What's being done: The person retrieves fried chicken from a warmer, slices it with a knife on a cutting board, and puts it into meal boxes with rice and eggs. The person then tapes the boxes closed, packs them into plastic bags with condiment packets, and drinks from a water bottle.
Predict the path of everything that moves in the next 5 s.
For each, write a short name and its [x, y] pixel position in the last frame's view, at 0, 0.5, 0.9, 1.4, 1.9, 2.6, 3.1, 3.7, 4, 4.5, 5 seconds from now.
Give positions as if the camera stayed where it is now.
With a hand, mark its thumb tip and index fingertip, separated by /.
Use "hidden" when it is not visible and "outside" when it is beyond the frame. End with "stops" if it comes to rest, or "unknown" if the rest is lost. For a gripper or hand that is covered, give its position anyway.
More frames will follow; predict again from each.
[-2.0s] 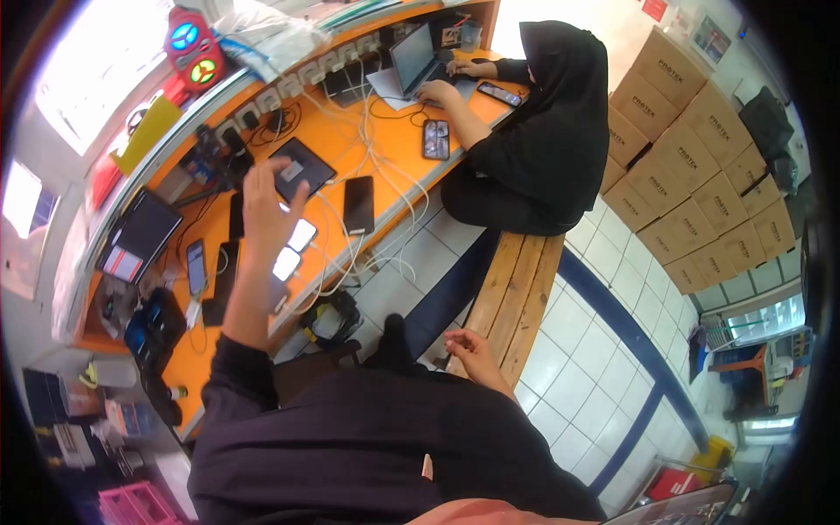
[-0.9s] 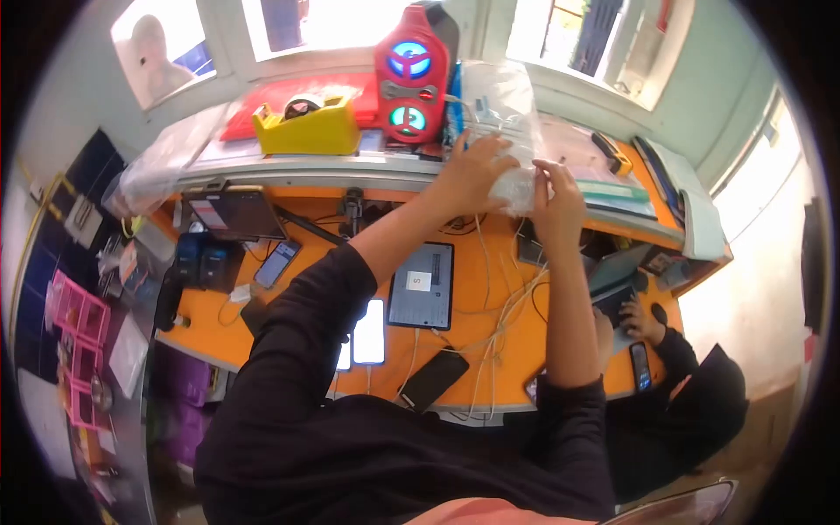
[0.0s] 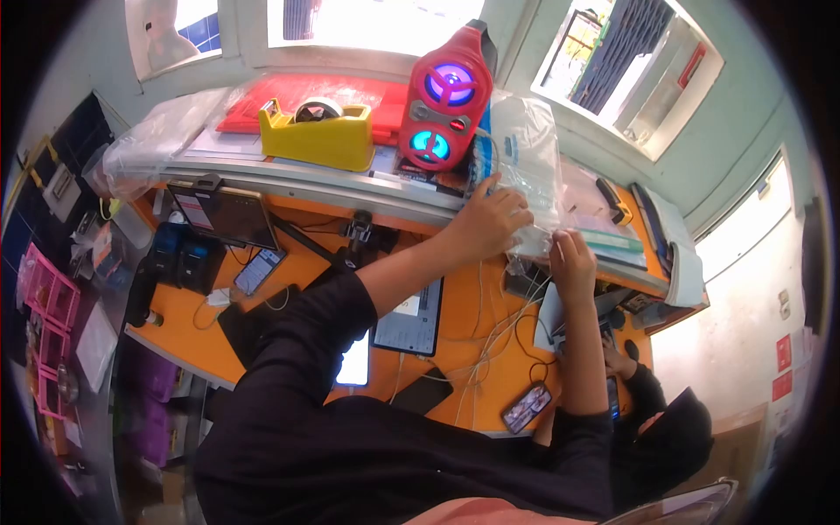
white paper tissue: hidden [547, 230] [581, 220] [558, 284] [120, 499] [164, 469] outside outside outside outside hidden
dark-framed eyeglasses: hidden hidden hidden hidden outside [260, 497] [359, 437] [380, 466] [382, 462] [331, 466] [175, 464]
left hand: [518, 241]/[528, 222] [510, 244]/[528, 232] [518, 236]/[541, 217] [516, 331]/[535, 256] [155, 509]/[137, 505] [151, 456]/[178, 460] outside outside outside unknown
right hand: [553, 241]/[557, 238] [548, 237]/[552, 239] [613, 201]/[609, 202] [617, 285]/[630, 299] unknown

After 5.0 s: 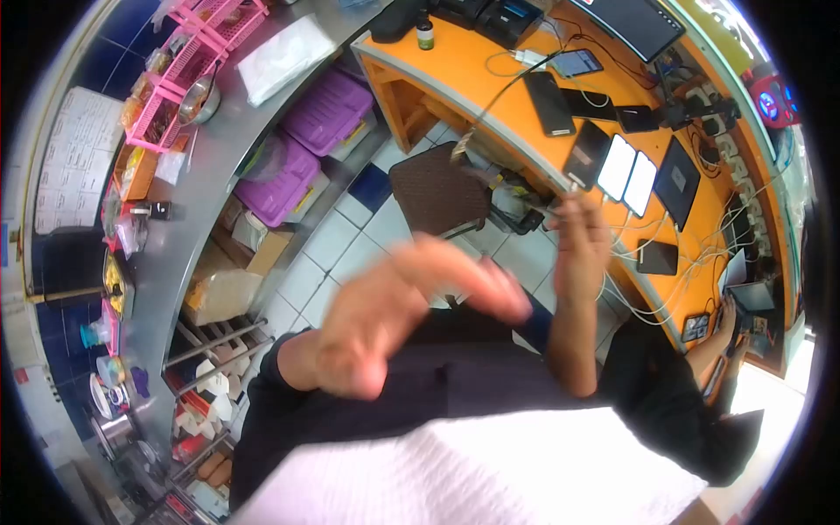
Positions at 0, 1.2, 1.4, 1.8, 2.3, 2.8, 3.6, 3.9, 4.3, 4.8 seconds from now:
white paper tissue: [479, 470] [459, 289] [456, 287] [460, 329] [478, 319] [493, 304] [501, 360] [505, 391] stops
dark-framed eyeglasses: [501, 177] [443, 195] stops
cream tumbler with black lid: hidden [539, 171] [539, 171] [549, 180] [552, 196] [555, 218] [545, 376] [538, 394] stops
left hand: [354, 389]/[483, 277] [456, 279]/[467, 278] [457, 273]/[454, 281] [453, 308]/[454, 314] [472, 299]/[474, 304] [492, 288]/[488, 282] [550, 388]/[548, 394] [542, 411]/[535, 421] stops
right hand: [572, 206]/[570, 198] [458, 199]/[458, 199] [485, 191]/[497, 188] [550, 164]/[573, 163] [539, 178]/[562, 175] [538, 227]/[565, 208] [538, 387]/[563, 353] [550, 400]/[558, 383] [548, 393]/[557, 374] [545, 394]/[558, 374]

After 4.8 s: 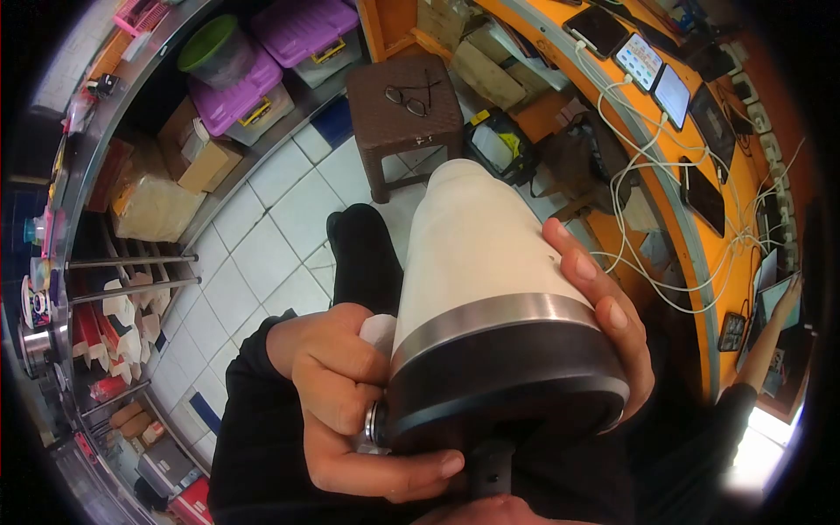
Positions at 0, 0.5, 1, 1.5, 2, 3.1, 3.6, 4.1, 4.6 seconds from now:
white paper tissue: [378, 332] [368, 334] [378, 329] [376, 333] [357, 310] [342, 310] [327, 314] [318, 328] [321, 337]
cream tumbler with black lid: [492, 302] [483, 303] [506, 299] [562, 286] [521, 321] [490, 323] [452, 324] [445, 342] [467, 334]
left hand: [483, 428]/[457, 477] [469, 426]/[449, 483] [468, 412]/[455, 482] [397, 379]/[353, 416] [424, 343]/[368, 302] [425, 332]/[356, 309] [412, 329]/[337, 313] [412, 336]/[320, 323] [415, 332]/[321, 329]
right hand: [524, 369]/[590, 279] [507, 375]/[590, 290] [532, 376]/[610, 287] [581, 400]/[647, 278] [541, 447]/[649, 308] [506, 458]/[637, 316] [474, 464]/[627, 334] [482, 508]/[648, 362] [583, 468]/[664, 329]

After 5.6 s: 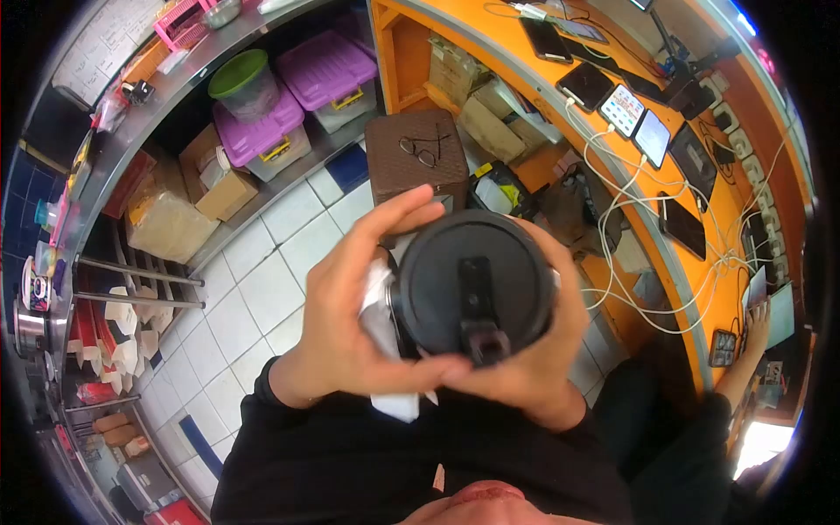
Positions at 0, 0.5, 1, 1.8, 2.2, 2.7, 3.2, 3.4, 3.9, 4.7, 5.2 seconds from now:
white paper tissue: [386, 348] [388, 333] [350, 296] [357, 265] [346, 259] [359, 128] [302, 209] [198, 400] [244, 455] [272, 424] [279, 437]
cream tumbler with black lid: [472, 282] [452, 287] [508, 150] [542, 155] [534, 141] [539, 159] stops
left hand: [457, 367]/[409, 197] [447, 266]/[433, 245] [347, 286]/[340, 270] [352, 276]/[347, 264] [338, 264]/[329, 256] [340, 131]/[339, 105] [253, 242]/[242, 227] [145, 391]/[181, 305] [173, 524]/[106, 419] [173, 355]/[178, 243] [207, 428]/[171, 305]
right hand: [441, 344]/[513, 222] [432, 324]/[477, 240] [492, 181]/[527, 148] [554, 141]/[570, 136] [547, 132]/[562, 131] [398, 128]/[388, 117] [310, 241]/[342, 140] [267, 387]/[295, 332] outside [495, 256]/[422, 199] [490, 421]/[415, 374]

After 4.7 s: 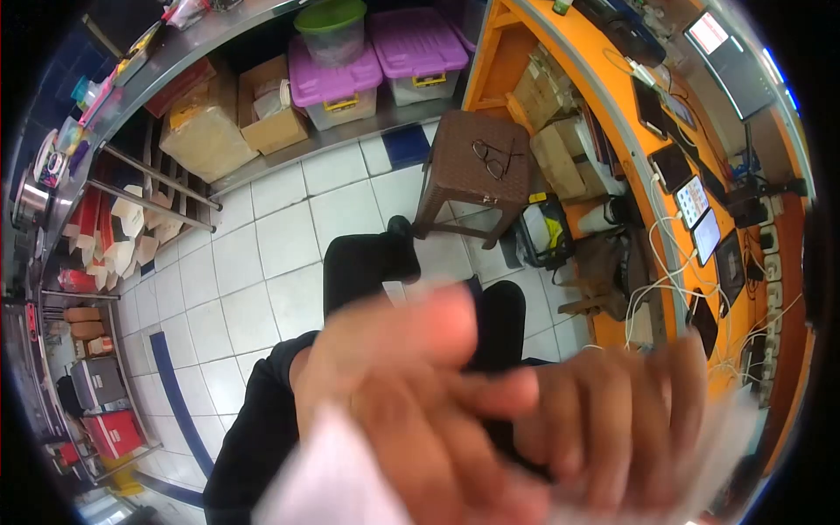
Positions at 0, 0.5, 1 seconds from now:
white paper tissue: [512, 492] [493, 499] [484, 480]
left hand: [311, 386]/[330, 200] [293, 452]/[286, 287] outside/[203, 333]
right hand: [665, 348]/[653, 292] [646, 469]/[622, 435] [592, 508]/[591, 476]

